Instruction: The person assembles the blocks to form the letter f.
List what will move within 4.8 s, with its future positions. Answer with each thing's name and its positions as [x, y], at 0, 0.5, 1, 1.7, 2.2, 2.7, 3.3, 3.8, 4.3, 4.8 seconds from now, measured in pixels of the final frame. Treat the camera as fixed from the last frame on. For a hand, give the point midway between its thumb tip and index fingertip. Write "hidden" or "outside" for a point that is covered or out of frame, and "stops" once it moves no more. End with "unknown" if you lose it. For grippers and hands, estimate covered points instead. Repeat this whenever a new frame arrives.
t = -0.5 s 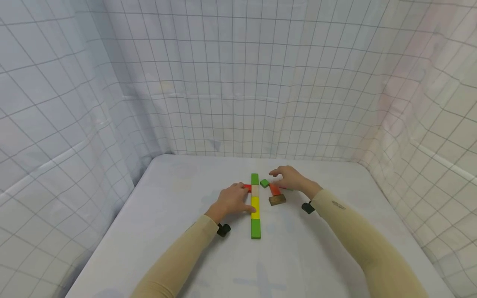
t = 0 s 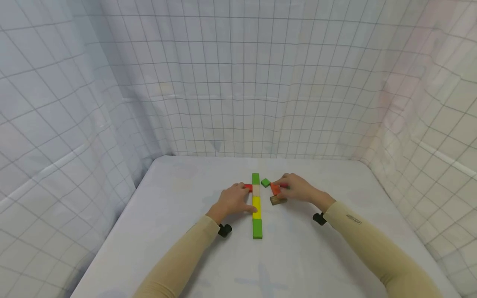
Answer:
brown rectangular block: [277, 200] [278, 199] [277, 199] [269, 191] stops
orange rectangular block: [275, 189] [275, 189] [275, 189] [275, 189] [275, 189] [275, 189] [275, 189] [275, 189] [275, 183] [276, 177]
right hand: [267, 190] [269, 202] [268, 201] [259, 192] [257, 189] [257, 189] [256, 189] [256, 189] [260, 184] [264, 176]

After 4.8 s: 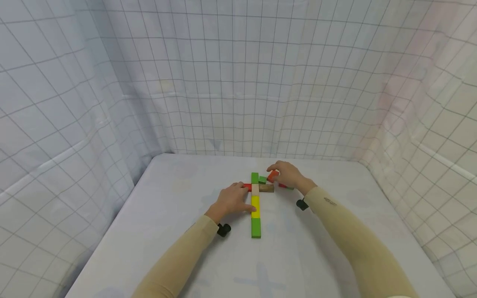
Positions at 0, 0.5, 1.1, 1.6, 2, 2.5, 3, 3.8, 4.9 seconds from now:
orange rectangular block: [273, 176] [272, 177] [272, 177] [272, 178] [272, 178] [273, 176] [271, 173] [266, 169] [260, 169]
right hand: [263, 175] [264, 177] [262, 179] [263, 179] [263, 180] [264, 178] [263, 175] [256, 170] [252, 169]

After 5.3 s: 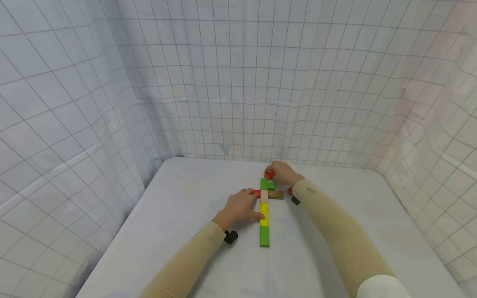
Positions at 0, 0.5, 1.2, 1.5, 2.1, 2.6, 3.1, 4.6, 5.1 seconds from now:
small green square block: [271, 185] [271, 185] [271, 185] [271, 185] [271, 185] [271, 185] [272, 184] [277, 179] [283, 173]
right hand: [260, 175] [261, 176] [263, 171] [263, 174] [263, 181] [263, 184] [264, 185] [267, 179] [273, 172]

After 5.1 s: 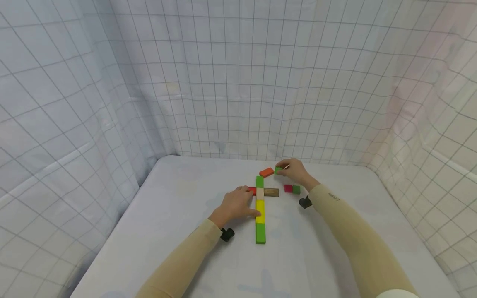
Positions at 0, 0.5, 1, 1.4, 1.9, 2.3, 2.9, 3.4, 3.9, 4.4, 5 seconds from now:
right hand: [269, 170] [271, 167] [273, 169] [273, 170] [271, 171] [270, 171] [271, 169] [274, 164] [278, 168] [282, 179] [279, 186]

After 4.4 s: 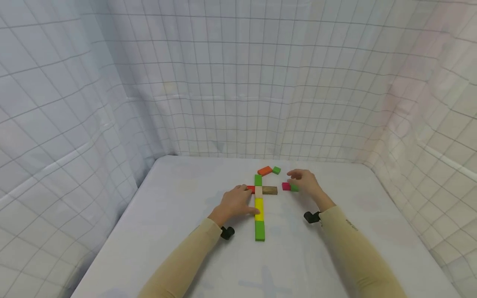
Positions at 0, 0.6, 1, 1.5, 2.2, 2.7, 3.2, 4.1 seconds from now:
small magenta square block: [286, 186] [286, 185] [286, 185] [286, 186] [286, 186] [286, 179] [285, 175] [284, 174]

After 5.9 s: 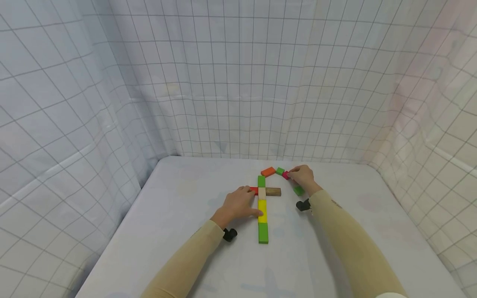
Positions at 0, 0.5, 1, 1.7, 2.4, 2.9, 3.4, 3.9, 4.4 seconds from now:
right hand: [282, 174] [285, 173] [286, 175] [288, 188] [289, 189] [290, 189] [290, 191] [292, 192] [294, 193]

